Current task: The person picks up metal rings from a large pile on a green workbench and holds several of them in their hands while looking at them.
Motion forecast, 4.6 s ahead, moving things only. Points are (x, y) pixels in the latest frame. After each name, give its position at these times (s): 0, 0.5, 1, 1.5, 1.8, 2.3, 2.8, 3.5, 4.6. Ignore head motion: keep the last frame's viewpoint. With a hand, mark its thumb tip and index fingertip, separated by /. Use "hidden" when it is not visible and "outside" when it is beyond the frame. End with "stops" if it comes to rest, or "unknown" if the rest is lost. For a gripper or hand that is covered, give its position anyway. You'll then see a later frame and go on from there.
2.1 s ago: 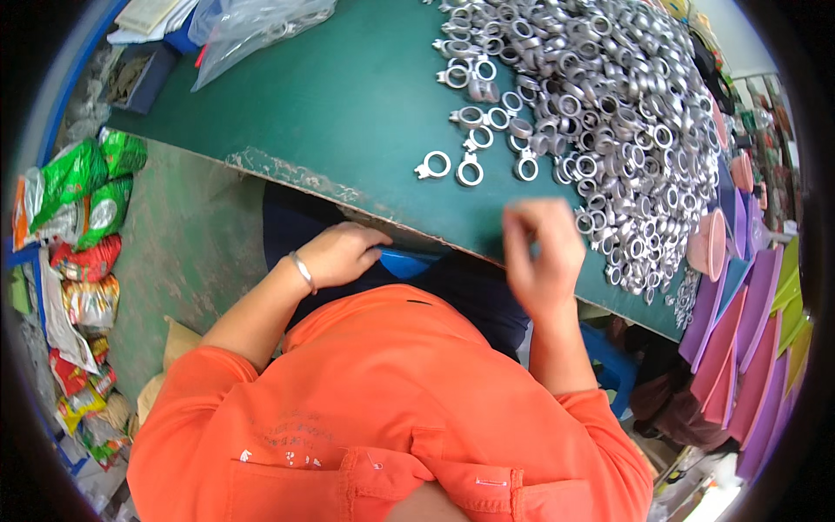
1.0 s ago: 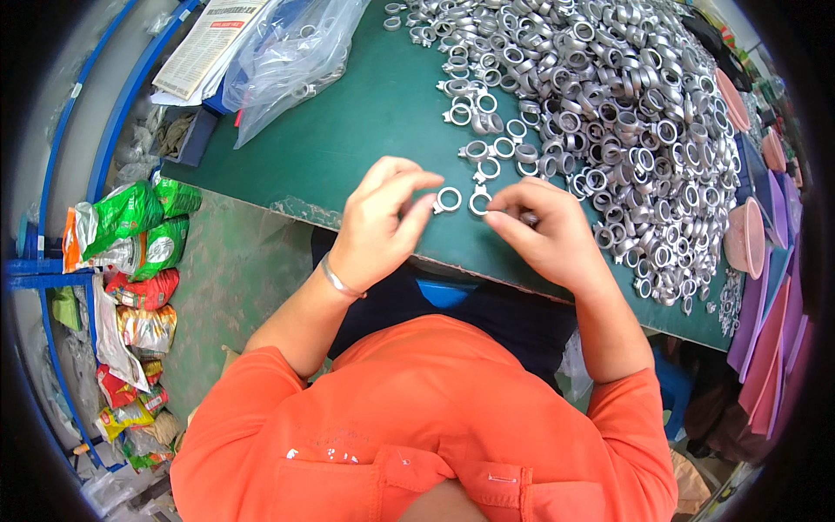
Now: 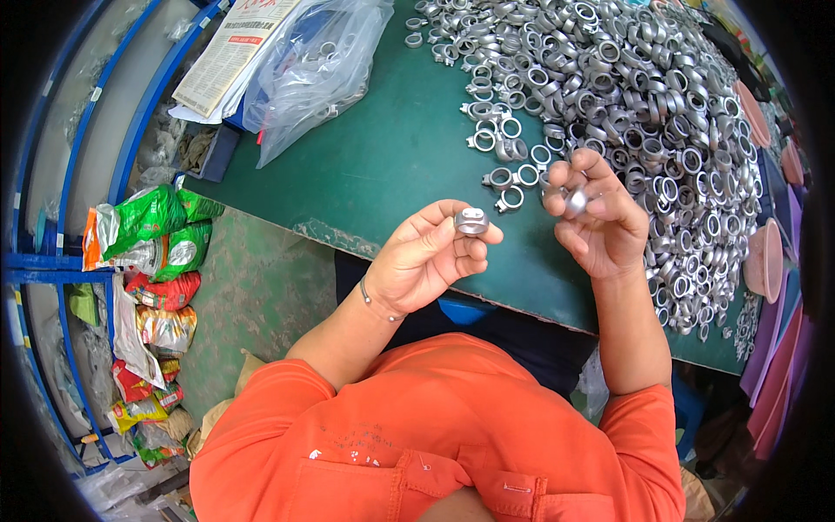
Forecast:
silver metal ring: (471, 222) (464, 205) (458, 188) (455, 179) (448, 184) hidden hidden hidden hidden
silver metal ring: (574, 202) (595, 205) (615, 207) hidden hidden hidden hidden hidden hidden
silver metal ring: (498, 177) (499, 181) (494, 150) (505, 168) (440, 141) hidden hidden hidden hidden
silver metal ring: hidden hidden (553, 180) (547, 185) (538, 187) (587, 189) hidden hidden hidden
handful of silver metal rings: hidden hidden hidden hidden hidden (513, 195) (476, 150) (495, 183) (436, 243)
left hand: (442, 222)/(471, 206) (508, 190)/(498, 173) (477, 143)/(485, 151) (502, 187)/(486, 155) (474, 148)/(464, 134) (519, 215)/(506, 197) (491, 170)/(485, 160) (512, 193)/(514, 158) (424, 210)/(452, 204)
right hand: (586, 188)/(571, 153) (526, 222)/(525, 211) (631, 159)/(604, 147) (544, 193)/(552, 185) (537, 208)/(545, 194) (584, 187)/(559, 172) (569, 179)/(576, 168) (530, 210)/(544, 186) (574, 207)/(590, 205)

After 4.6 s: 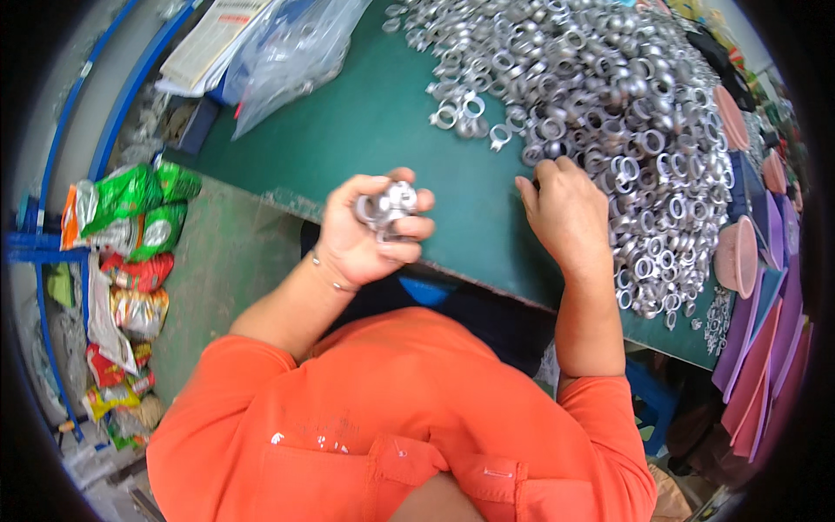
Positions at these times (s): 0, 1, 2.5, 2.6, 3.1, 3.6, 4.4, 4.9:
handful of silver metal rings: hidden hidden (477, 201) (471, 200) (429, 137) (421, 139) (407, 142) (432, 175)
left hand: (378, 178)/(403, 172) (410, 235)/(415, 227) (470, 218)/(477, 196) (475, 209)/(474, 185) (420, 140)/(426, 129) (470, 151)/(444, 139) (389, 128)/(424, 110) (440, 186)/(440, 167)
right hand: (531, 184)/(547, 183) (516, 150)/(507, 141) (495, 180)/(503, 164) (496, 177)/(501, 161) (489, 186)/(482, 166) (486, 191)/(493, 159) (551, 143)/(535, 119) (461, 189)/(475, 168)

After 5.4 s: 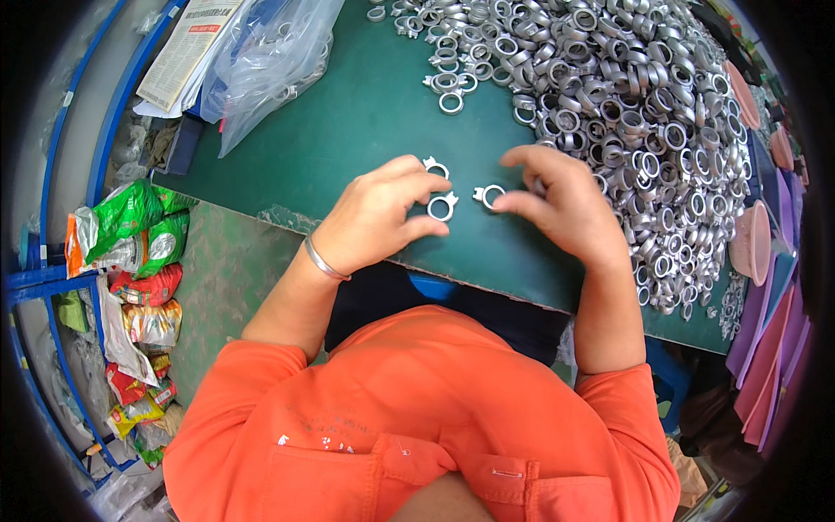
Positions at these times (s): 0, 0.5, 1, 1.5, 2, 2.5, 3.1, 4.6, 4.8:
handful of silver metal rings: (443, 183) (445, 189) (448, 197) (373, 200) (375, 198) (382, 203) (405, 212) (386, 278) (420, 246)
silver metal ring: (491, 196) (494, 184) (520, 179) (512, 174) (490, 170) hidden hidden hidden hidden
left hand: (437, 218)/(442, 189) (453, 218)/(441, 188) (434, 200)/(452, 173) (361, 164)/(377, 156) (364, 164)/(378, 151) (370, 160)/(379, 181) (383, 153)/(442, 157) (382, 252)/(401, 255) (419, 217)/(432, 217)
right hand: (507, 205)/(515, 175) (497, 204)/(502, 171) (543, 189)/(503, 165) (469, 181)/(477, 164) (455, 194)/(452, 158) (458, 113)/(474, 105) (435, 164)/(438, 132) (588, 262)/(589, 246) (596, 279)/(599, 266)

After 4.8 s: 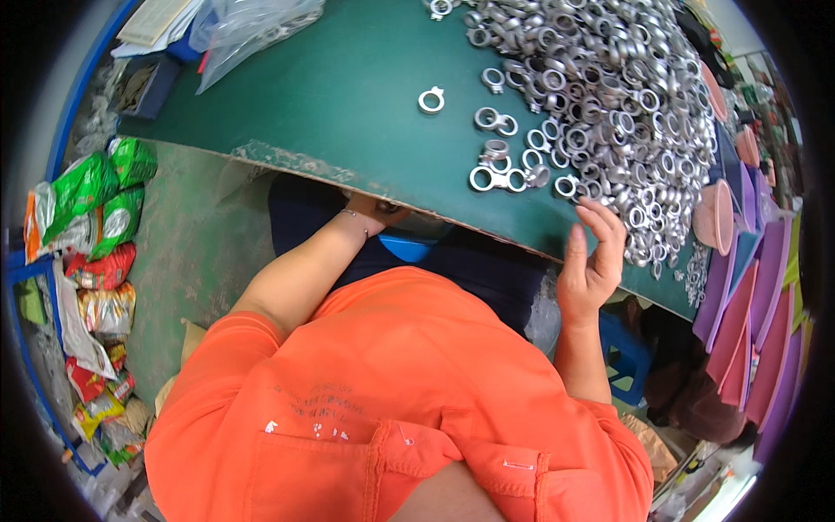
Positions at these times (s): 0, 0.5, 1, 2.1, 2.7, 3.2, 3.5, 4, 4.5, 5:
silver metal ring: (481, 179) (481, 179) (495, 191) (476, 190) hidden hidden hidden hidden hidden hidden
silver metal ring: (515, 180) (516, 193) (521, 214) (563, 221) hidden hidden hidden hidden hidden hidden
left hand: (389, 176)/(401, 178) (444, 247)/(445, 237) (484, 208)/(506, 178) (482, 198)/(497, 183) (495, 162)/(497, 152) (481, 178)/(489, 163) (468, 192)/(473, 181) (465, 173)/(475, 151) (482, 184)/(488, 172) (464, 165)/(491, 146)
right hand: (578, 224)/(582, 211) (514, 208)/(523, 198) (511, 229)/(538, 215) (559, 228)/(558, 202) (529, 205)/(545, 193) (537, 225)/(535, 213) (560, 232)/(547, 217) (545, 203)/(560, 205) (582, 229)/(565, 204) (610, 219)/(595, 198)

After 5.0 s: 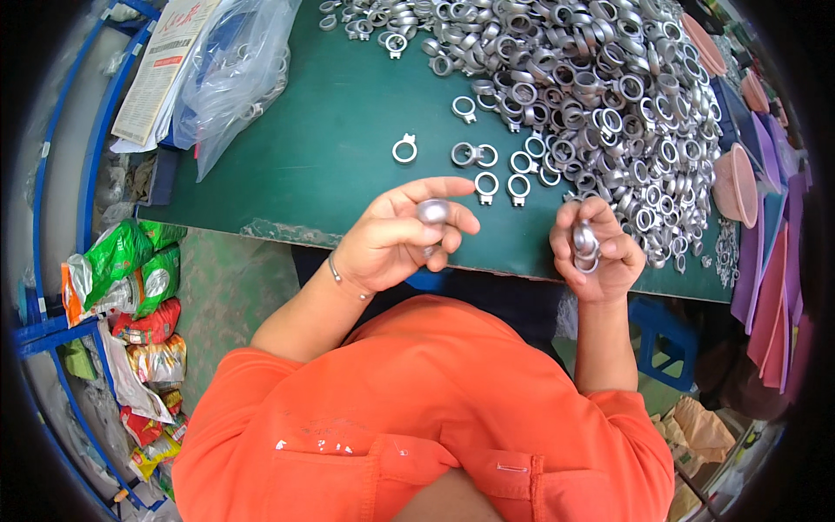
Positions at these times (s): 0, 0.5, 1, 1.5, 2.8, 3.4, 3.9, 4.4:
handful of silver metal rings: (433, 219) (477, 185) (460, 223) (422, 173) (428, 218) (375, 286) hidden hidden
handful of silver metal rings: hidden hidden hidden hidden hidden hidden (507, 241) (599, 229)
left hand: (437, 216)/(466, 184) (467, 197)/(474, 185) (463, 202)/(477, 195) (459, 185)/(455, 172) (439, 188)/(481, 191) (375, 261)/(392, 260) (397, 204)/(411, 210) (393, 268)/(388, 252)
right hand: (610, 231)/(588, 212) (539, 204)/(537, 198) (598, 205)/(558, 194) (511, 187)/(511, 180) (437, 238)/(437, 233) (504, 212)/(522, 210) (511, 262)/(529, 233) (576, 222)/(574, 206)

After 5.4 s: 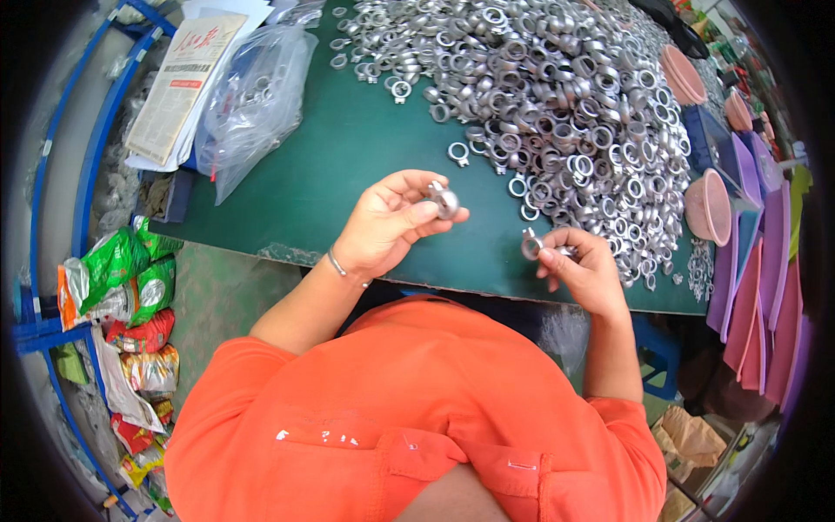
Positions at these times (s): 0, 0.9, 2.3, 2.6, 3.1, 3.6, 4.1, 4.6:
handful of silver metal rings: hidden hidden (444, 172) (471, 175) (459, 197) (408, 152) (444, 180) (441, 209)
handful of silver metal rings: (545, 248) (548, 198) hidden hidden (525, 211) (523, 227) (509, 245) (541, 223)
left hand: (433, 209)/(440, 186) (501, 155)/(496, 141) (466, 184)/(471, 177) (463, 184)/(469, 177) (451, 188)/(467, 187) (433, 161)/(438, 157) (454, 185)/(455, 181) (441, 178)/(466, 187)
right hand: (541, 256)/(540, 256) (552, 210)/(563, 204) (535, 208)/(534, 195) (546, 197)/(542, 188) (542, 186)/(516, 183) (521, 229)/(524, 222) (500, 247)/(508, 243) (556, 201)/(532, 187)

